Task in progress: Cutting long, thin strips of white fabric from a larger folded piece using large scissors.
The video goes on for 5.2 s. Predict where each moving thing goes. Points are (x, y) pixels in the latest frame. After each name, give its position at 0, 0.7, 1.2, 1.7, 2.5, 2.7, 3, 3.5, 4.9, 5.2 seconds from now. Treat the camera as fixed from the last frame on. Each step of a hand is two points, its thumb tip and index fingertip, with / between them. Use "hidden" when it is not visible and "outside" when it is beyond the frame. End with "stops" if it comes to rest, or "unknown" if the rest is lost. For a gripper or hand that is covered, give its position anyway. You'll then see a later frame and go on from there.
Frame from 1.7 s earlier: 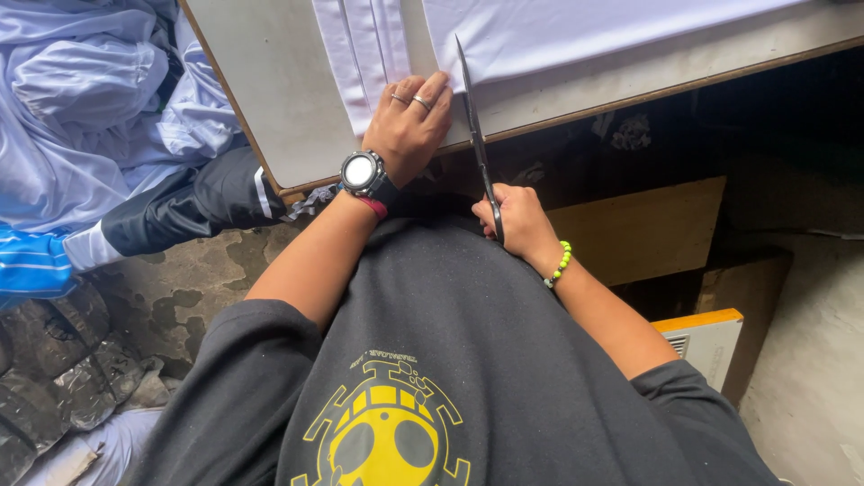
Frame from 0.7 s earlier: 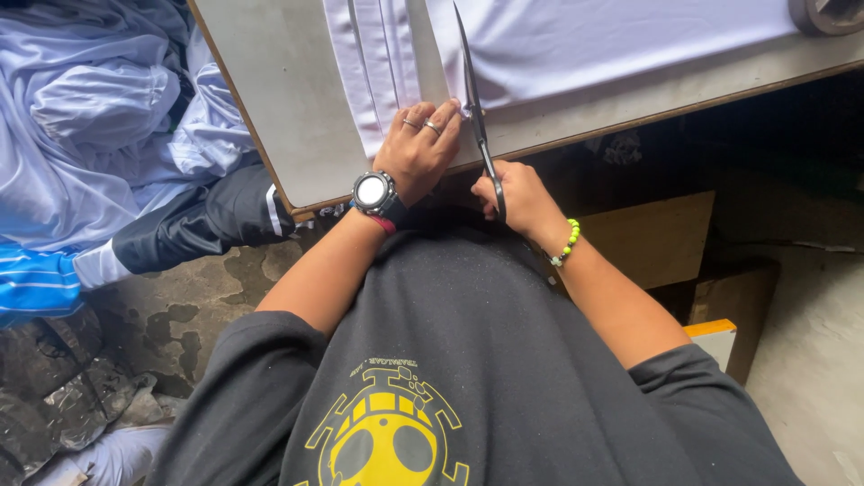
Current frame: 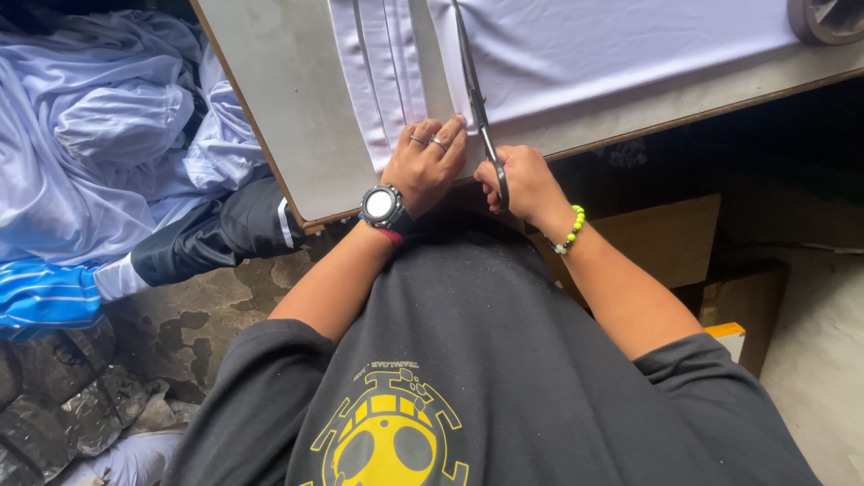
large black scissors: (478, 104) (472, 71) (466, 47) (461, 25) (573, 138) (548, 205) (550, 205) (545, 206) (510, 176) (506, 168)
white fabric strip: (451, 61) (447, 51) (445, 44) (445, 36) (426, 53) (423, 65) stops
left hand: (462, 143)/(464, 132) (462, 143)/(465, 131) (462, 144)/(467, 125) (465, 143)/(467, 129) (454, 131)/(453, 62) (483, 191)/(486, 143) (435, 102)/(443, 83) (466, 105)/(474, 104) (475, 130)/(485, 126) (476, 131)/(487, 124)
right hand: (475, 170)/(485, 191) (472, 142)/(481, 165) (467, 121)/(474, 142) (456, 101)/(466, 124) (547, 210)/(574, 222) (546, 260)/(581, 271) (547, 262)/(565, 271) (546, 263)/(564, 271) (508, 235)/(519, 237) (504, 229)/(515, 229)

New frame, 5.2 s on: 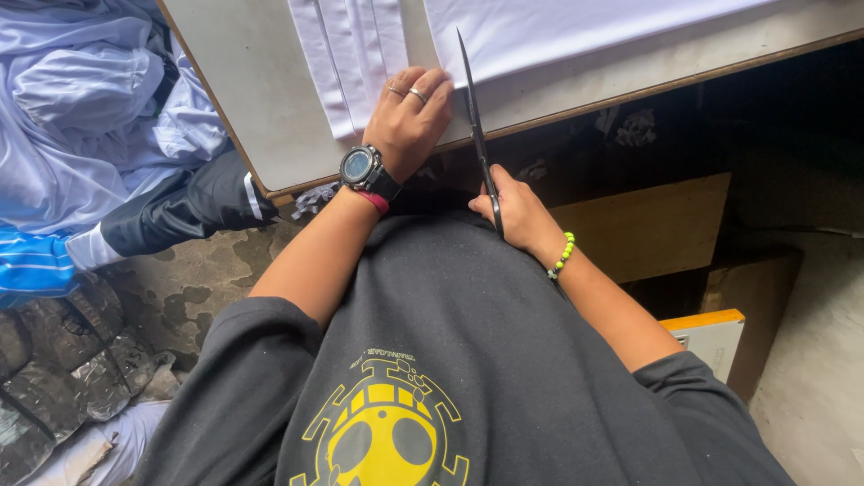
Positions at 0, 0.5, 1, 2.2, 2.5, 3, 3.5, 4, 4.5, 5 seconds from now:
large black scissors: (478, 135) (480, 134) (475, 112) (466, 57) (462, 38) (456, 8) outside outside outside (550, 107)
white fabric strip: hidden hidden hidden (435, 5) (435, 1) outside outside outside outside (420, 2)
left hand: (440, 92)/(450, 84) (439, 92)/(451, 83) (440, 91)/(449, 85) (447, 96)/(449, 87) (445, 96)/(449, 88) (449, 96)/(449, 88) (448, 99)/(450, 85) (449, 97)/(449, 88) (450, 98)/(447, 91) (486, 123)/(485, 70)
right hand: (475, 201)/(488, 202) (478, 200)/(492, 208) (476, 186)/(490, 194) (466, 132)/(475, 146) (461, 116)/(470, 130) (453, 91)/(464, 107) (452, 71)/(463, 87) (446, 61)/(458, 82) (438, 53)/(454, 71) (542, 184)/(554, 197)

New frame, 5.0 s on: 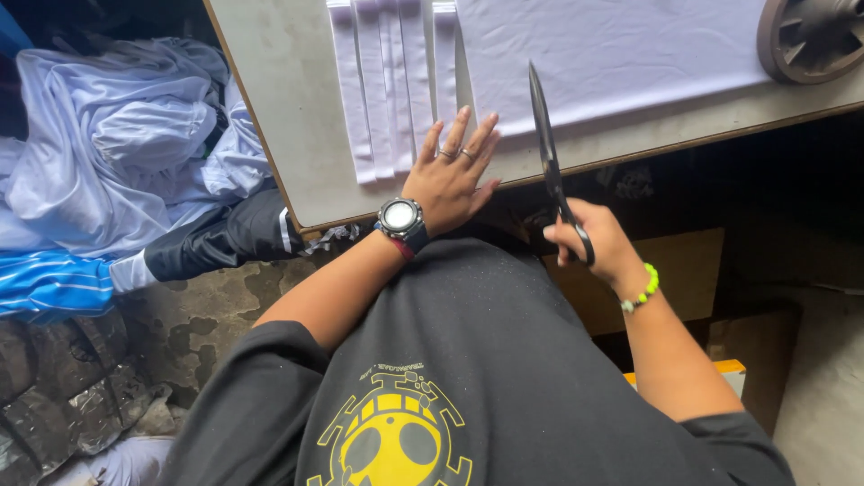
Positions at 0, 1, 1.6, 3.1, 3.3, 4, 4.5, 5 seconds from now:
large black scissors: (552, 165) (537, 221) (515, 195) (506, 156) (507, 160) (505, 136) (503, 118) (498, 95)
left hand: (497, 176)/(497, 132) (468, 125)/(478, 127) (468, 124)/(478, 128) (476, 146)/(487, 138) (477, 145)/(488, 138) (485, 149)/(487, 140) stops
right hand: (545, 229)/(556, 241) (542, 276)/(549, 280) (514, 255)/(524, 258) (506, 219)/(516, 224) (509, 223)/(520, 230) (502, 201)/(511, 215) (499, 177)/(507, 192) (494, 157)/(500, 171)

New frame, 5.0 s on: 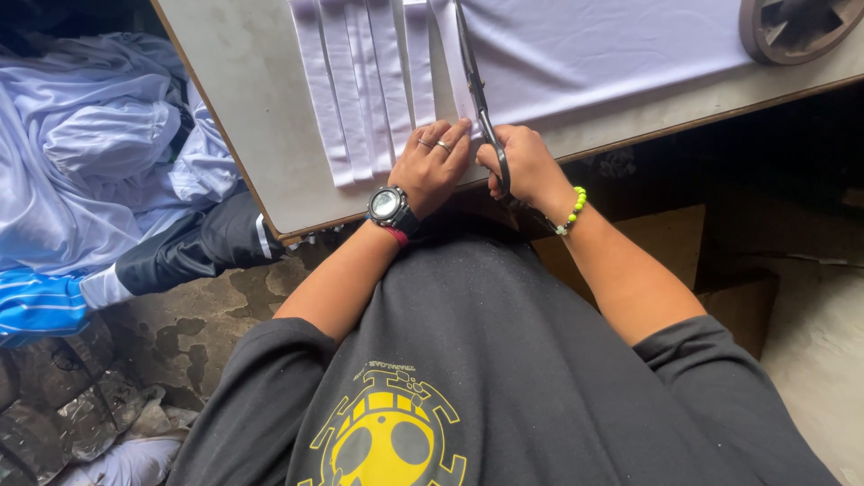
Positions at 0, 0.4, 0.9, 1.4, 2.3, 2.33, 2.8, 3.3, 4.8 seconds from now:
large black scissors: (477, 89) (472, 62) (467, 42) (463, 33) (541, 220) (541, 219) (536, 214) (521, 189) (510, 165)
white fabric strip: (454, 63) (452, 55) (448, 44) (447, 41) (439, 69) stops
left hand: (466, 144)/(467, 139) (467, 145)/(467, 138) (466, 146)/(467, 137) (468, 145)/(467, 139) (481, 148)/(480, 130) (476, 136)/(477, 124) (464, 109)/(474, 114) (469, 112)/(479, 115) (479, 131)/(489, 133)
right hand: (475, 154)/(482, 168) (468, 128)/(477, 145) (467, 116)/(478, 133) (459, 106)/(472, 121) (540, 270)/(552, 281) (539, 270)/(549, 280) (532, 267)/(554, 281) (516, 248)/(526, 260) (510, 228)/(519, 243)

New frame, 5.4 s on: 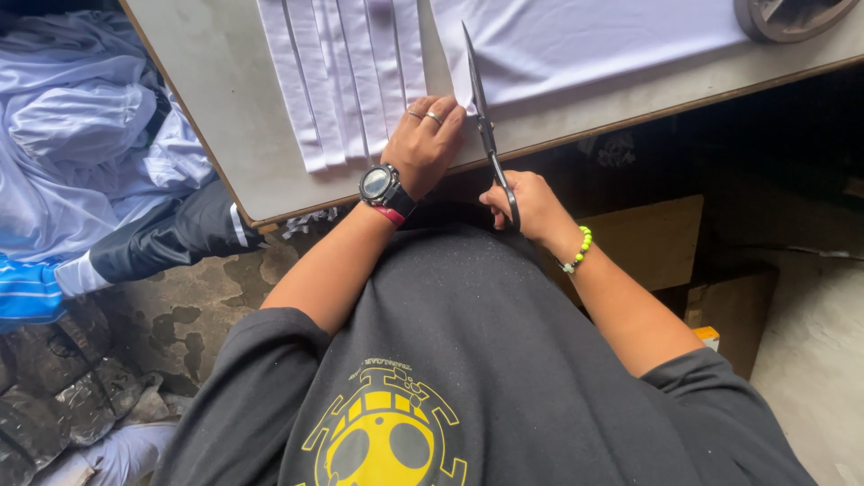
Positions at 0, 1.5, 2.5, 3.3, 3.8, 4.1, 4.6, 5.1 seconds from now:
large black scissors: (485, 127) (470, 51) outside (583, 19) (555, 189) (547, 197) stops
white fabric strip: (410, 49) (410, 49) (410, 49) (410, 49) outside (413, 40) stops
white fabric strip: (455, 51) (437, 18) outside (485, 7) stops
left hand: (463, 117)/(463, 112) (463, 119)/(461, 111) (461, 118)/(460, 110) (458, 105)/(450, 89) (438, 41)/outside (496, 151)/(503, 93) (465, 119)/(476, 96) (456, 93)/(467, 83)
right hand: (482, 196)/(493, 213) (466, 121)/(479, 146) (447, 75)/(458, 95) (551, 107)/(570, 126) (552, 249)/(580, 259) (544, 251)/(576, 259) (545, 249)/(563, 251) (543, 254)/(556, 255)

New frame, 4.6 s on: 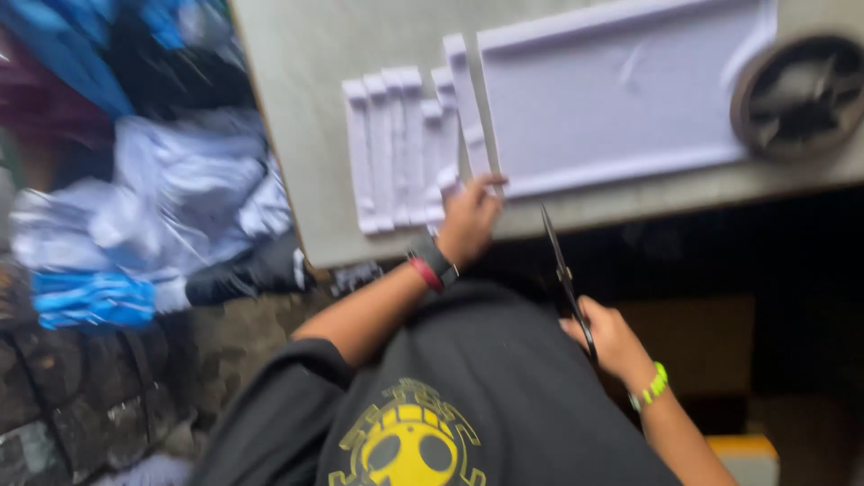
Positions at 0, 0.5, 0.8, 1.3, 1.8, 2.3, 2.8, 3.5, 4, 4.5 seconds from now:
large black scissors: (564, 275) (560, 276) (557, 272) (553, 266) (534, 243) (530, 235) (531, 232) (528, 204) (526, 187) (521, 162)
left hand: (493, 203)/(504, 185) (486, 182)/(496, 175) (488, 184)/(501, 178) (492, 185)/(506, 180) (494, 188)/(505, 180) (502, 190)/(508, 192) (501, 191)/(507, 192) (510, 197)/(512, 191) stops
right hand: (562, 325)/(580, 330) (558, 330)/(572, 333) (558, 324)/(573, 330) (549, 319)/(563, 324) (530, 299)/(542, 302) (525, 292)/(538, 294) (532, 292)/(543, 296) (524, 262)/(532, 268) (522, 245)/(527, 252) (518, 220)/(522, 228)

